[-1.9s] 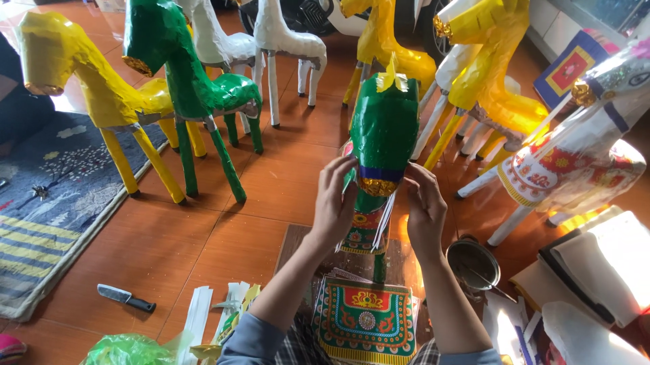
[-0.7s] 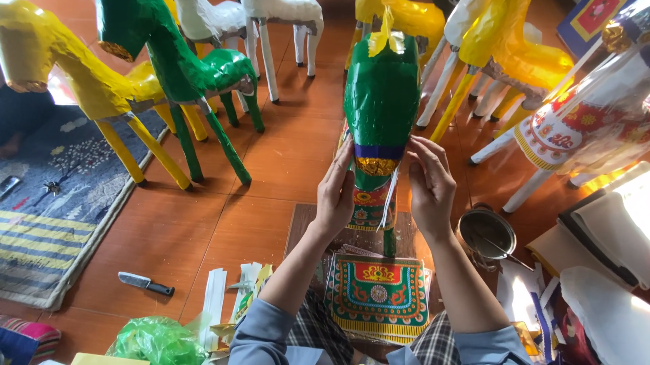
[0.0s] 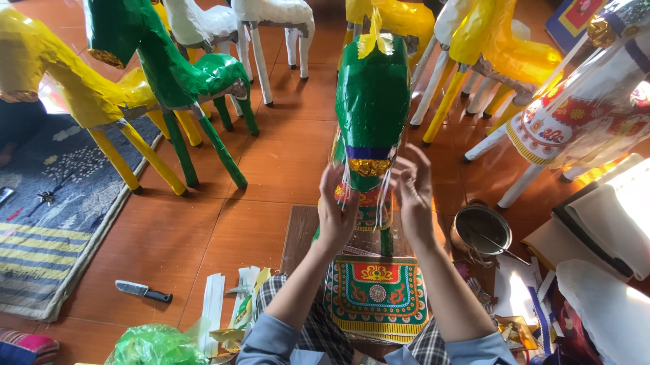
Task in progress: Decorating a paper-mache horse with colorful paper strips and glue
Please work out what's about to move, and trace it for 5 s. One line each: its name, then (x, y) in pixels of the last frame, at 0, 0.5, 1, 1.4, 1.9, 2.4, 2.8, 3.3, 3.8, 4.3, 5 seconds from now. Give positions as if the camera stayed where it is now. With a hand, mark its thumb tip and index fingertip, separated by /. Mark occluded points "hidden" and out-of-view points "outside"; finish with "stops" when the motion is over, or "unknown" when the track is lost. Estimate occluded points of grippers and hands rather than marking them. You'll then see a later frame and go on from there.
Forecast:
left hand: (355, 192)/(330, 164) (325, 280)/(325, 269) (359, 249)/(368, 236) (368, 195)/(369, 171) (353, 288)/(350, 291) (344, 317)/(347, 313) (343, 319)/(345, 316) (350, 316)/(351, 316) (350, 319)/(351, 319) (356, 311)/(355, 312) (353, 311)/(352, 311)
right hand: (408, 172)/(405, 149) (402, 285)/(399, 280) (453, 289)/(447, 284) (455, 288)/(448, 282) (446, 294)/(445, 282) (443, 292)/(446, 301) (455, 298)/(457, 297) outside (519, 361)/(514, 357) outside outside

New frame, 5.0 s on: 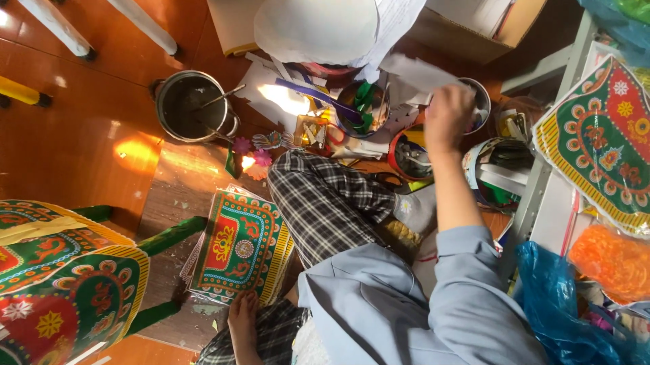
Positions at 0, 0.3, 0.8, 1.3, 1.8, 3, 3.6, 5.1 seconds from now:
white paper sheet with cut edges: (421, 75) (415, 100) (409, 107) stops
small round silver paper ornament: hidden hidden hidden hidden (341, 127) (225, 284) (234, 296) (201, 339)
left hand: (242, 297)/(245, 291) (243, 299)/(245, 291) (244, 299)/(246, 292) (244, 298)/(246, 292) (247, 294)/(245, 286) (222, 287)/(220, 283) (232, 299)/(232, 298) (206, 343)/(205, 338)
right hand: (437, 94)/(436, 92) (395, 123)/(391, 113) (381, 124)/(379, 127) (379, 124)/(379, 126) (345, 128)/(344, 133) (239, 251)/(239, 249) (375, 114)/(385, 124) (196, 138)/(194, 141)

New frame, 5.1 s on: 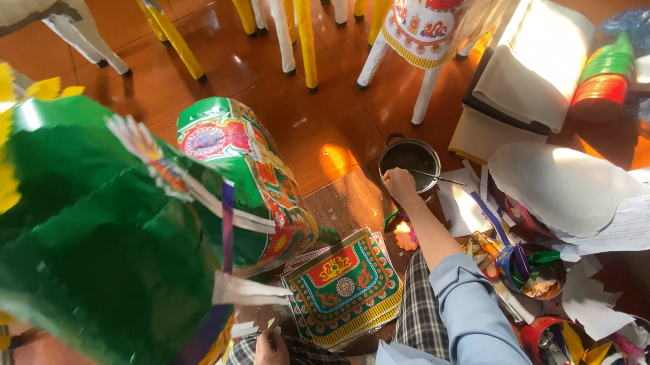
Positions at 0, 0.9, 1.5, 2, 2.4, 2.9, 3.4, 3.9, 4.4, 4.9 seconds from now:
small round silver paper ornament: (272, 324) (293, 319) (282, 333) (279, 328) outside hidden hidden hidden hidden hidden
left hand: (272, 331)/(275, 327) (293, 317)/(291, 312) (284, 336)/(283, 319) (280, 336)/(279, 321) outside/(236, 364) (128, 364)/(83, 326) (147, 351)/(101, 316) outside/(82, 340) (144, 355)/(151, 326) (320, 318)/(325, 314)
right hand: (391, 183)/(389, 185) (310, 318)/(301, 320) (295, 341)/(282, 348) (295, 338)/(283, 341) (297, 341)/(288, 341) (206, 298)/(190, 305) (211, 296)/(192, 297) (202, 296)/(187, 290) (342, 298)/(339, 298) (521, 308)/(520, 311)

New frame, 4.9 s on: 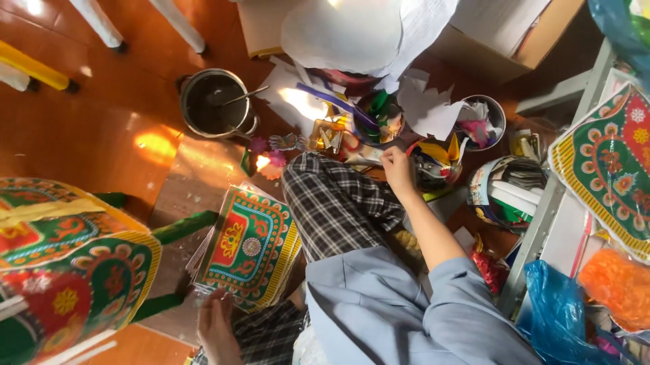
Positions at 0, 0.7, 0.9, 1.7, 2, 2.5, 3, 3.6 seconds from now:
left hand: (215, 301)/(221, 292) (223, 287)/(228, 278) (225, 285)/(229, 277) (234, 280)/(237, 275) (239, 272)/(242, 266) (242, 273)/(245, 268) (305, 224)/(306, 219) (278, 245)/(278, 247)
right hand: (381, 156)/(382, 159) (439, 154)/(436, 156) (429, 161)/(425, 163) (475, 115)/(477, 117) (478, 115)/(474, 119) (491, 115)/(488, 112) (328, 213)/(326, 210) (464, 122)/(461, 115)

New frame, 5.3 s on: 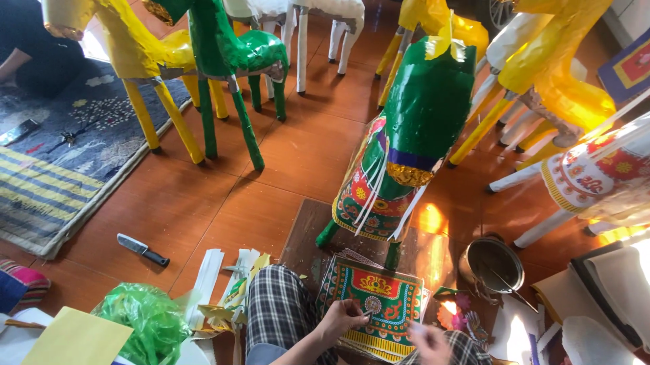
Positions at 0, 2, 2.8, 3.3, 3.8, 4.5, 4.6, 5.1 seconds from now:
small sheet of eye stickers: hidden (282, 16) (481, 359) outside outside hidden hidden hidden
paper horse eye sticker: hidden hidden hidden (389, 323) (422, 294) (374, 271) (367, 269) (372, 130)
paper horse eye sticker: hidden hidden hidden hidden hidden hidden (385, 272) (425, 281)
left hand: (369, 318)/(361, 318) (260, 48)/(260, 39) (408, 341)/(415, 328) (385, 325)/(388, 323) (414, 304)/(423, 292) (374, 275)/(372, 273) (363, 263)/(364, 259) (371, 139)/(371, 130)

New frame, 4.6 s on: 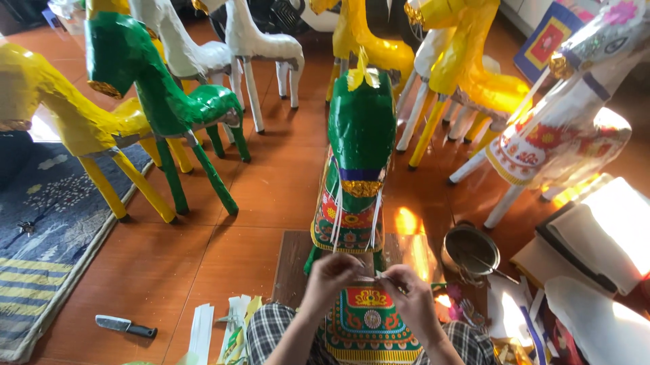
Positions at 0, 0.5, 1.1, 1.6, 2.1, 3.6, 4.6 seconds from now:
paper horse eye sticker: (364, 276) (338, 151) (339, 128) (336, 129) (335, 132) (337, 133) hidden
paper horse eye sticker: (381, 275) (417, 273) (427, 187) (391, 132) (390, 133) (392, 133) hidden
left hand: (359, 271)/(359, 267) (338, 159)/(337, 152) (344, 129)/(335, 124) (327, 137)/(329, 123) (321, 145)/(334, 125) (318, 140)/(337, 125) (375, 313)/(374, 309)
right hand: (381, 285)/(382, 277) (415, 274)/(423, 277) (425, 189)/(426, 182) (395, 131)/(406, 125) (400, 131)/(403, 125) (398, 136)/(401, 123) outside

